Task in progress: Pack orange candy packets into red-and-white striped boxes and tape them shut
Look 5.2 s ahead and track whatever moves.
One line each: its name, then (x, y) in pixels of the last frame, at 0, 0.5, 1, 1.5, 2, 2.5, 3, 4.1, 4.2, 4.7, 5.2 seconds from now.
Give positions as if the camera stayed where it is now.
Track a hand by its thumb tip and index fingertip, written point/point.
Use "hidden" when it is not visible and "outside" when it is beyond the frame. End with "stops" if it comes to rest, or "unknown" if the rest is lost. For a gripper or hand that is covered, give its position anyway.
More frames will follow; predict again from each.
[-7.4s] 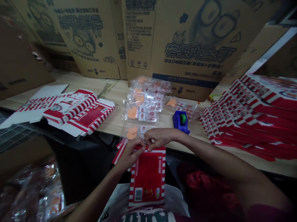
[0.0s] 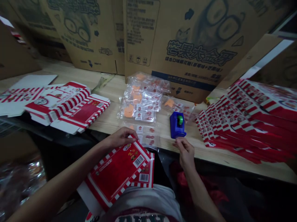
red-and-white striped box: (118, 173) (118, 173) (126, 157) (125, 170) (102, 169) (89, 170) (103, 153) (118, 140) (119, 140) (123, 138) (134, 155)
clear packet of orange candy: (142, 134) (142, 134) (142, 134) (142, 134) (138, 137) (138, 140) (148, 136) (151, 133) (151, 133) (149, 131) (134, 117)
left hand: (138, 141)/(137, 142) (139, 144)/(140, 146) (119, 126)/(119, 125) (114, 197)/(127, 153) (101, 184)/(107, 151) (90, 184)/(90, 153) (109, 163)/(105, 138) (122, 153)/(123, 128) (122, 153)/(123, 127) (125, 150)/(125, 125) (131, 147)/(113, 127)
right hand: (176, 139)/(174, 143) (141, 151)/(147, 152) (151, 135)/(140, 137) (135, 155)/(137, 158) (134, 122)/(134, 124) (134, 124)/(132, 127) (147, 120)/(139, 116) (142, 124)/(134, 126) (147, 121)/(140, 121) (151, 129)/(153, 119) (149, 136)/(157, 123)

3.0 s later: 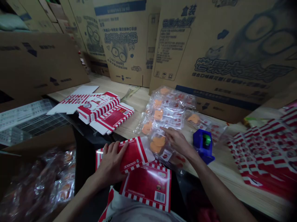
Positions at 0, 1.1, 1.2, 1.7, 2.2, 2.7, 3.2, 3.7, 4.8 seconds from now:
red-and-white striped box: (123, 157) (138, 147) (138, 147) (144, 146) (155, 166) (154, 187) (152, 186) (155, 188) (157, 187)
clear packet of orange candy: (168, 150) (171, 148) (172, 148) (171, 145) (158, 129) hidden hidden hidden hidden
left hand: (127, 169)/(127, 143) (139, 163)/(144, 137) (139, 162)/(144, 137) (143, 159)/(146, 134) (150, 158)/(137, 135) (149, 172)/(148, 157) (146, 157)/(146, 148) (150, 160)/(150, 160) (150, 160)/(151, 160)
right hand: (168, 133)/(160, 128) (162, 137)/(154, 137) (168, 134)/(161, 133) (172, 145)/(174, 134) (171, 152)/(179, 140) (167, 171)/(167, 161) (167, 163)/(167, 158) (165, 164)/(166, 161) (195, 159)/(196, 155)

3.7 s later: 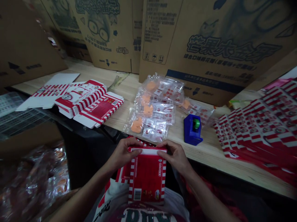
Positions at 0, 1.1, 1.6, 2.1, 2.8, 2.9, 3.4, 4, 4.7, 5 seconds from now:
red-and-white striped box: (148, 176) (148, 174) (149, 173) (149, 174) (150, 179) (152, 180) (145, 175) (125, 173) stops
red-and-white striped box: (101, 109) (101, 109) (101, 109) (101, 109) (101, 109) (101, 109) (101, 109) (101, 109) (102, 104) (124, 112)
left hand: (143, 149)/(143, 148) (143, 149)/(144, 149) (145, 146)/(146, 146) (147, 146)/(147, 148) (150, 149)/(151, 150) (151, 152)/(152, 153) (138, 151)/(141, 150) (111, 122)/(101, 113) (107, 109)/(95, 94) (124, 125)/(110, 96)
right hand: (158, 151)/(158, 148) (186, 143)/(187, 139) unknown

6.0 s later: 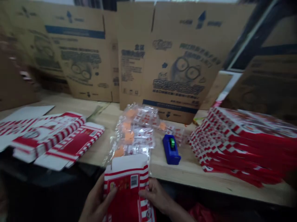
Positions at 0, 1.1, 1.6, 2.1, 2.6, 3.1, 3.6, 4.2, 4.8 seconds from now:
red-and-white striped box: (128, 194) (127, 210) (131, 207) (130, 209) (134, 208) (137, 207) (136, 205) (124, 203) (107, 209)
right hand: (139, 193)/(135, 192) (142, 165)/(142, 167) (139, 166)/(139, 161) (143, 163)/(142, 169) (144, 163)/(146, 164) (147, 170)/(148, 170) (156, 162)/(155, 160) (176, 153)/(175, 155) (176, 164)/(176, 168)

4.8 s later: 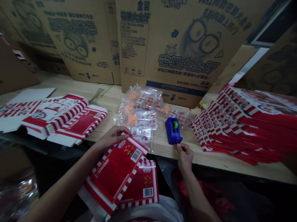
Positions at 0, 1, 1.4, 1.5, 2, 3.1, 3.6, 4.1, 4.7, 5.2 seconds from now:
red-and-white striped box: (115, 176) (129, 146) (119, 159) (116, 156) (122, 180) (110, 162) (112, 158) (112, 155) (114, 150) (133, 145)
clear packet of orange candy: (138, 136) (138, 136) (138, 136) (138, 136) (138, 136) (157, 137) (156, 153) (148, 143) (144, 137) (144, 121)
left hand: (130, 136)/(130, 136) (131, 152)/(137, 148) (113, 140)/(116, 138) (95, 130)/(95, 129) (118, 209)/(125, 159) (114, 176)/(117, 145) (118, 170)/(123, 142) (120, 168)/(122, 140) (122, 161)/(123, 134) (131, 152)/(115, 130)

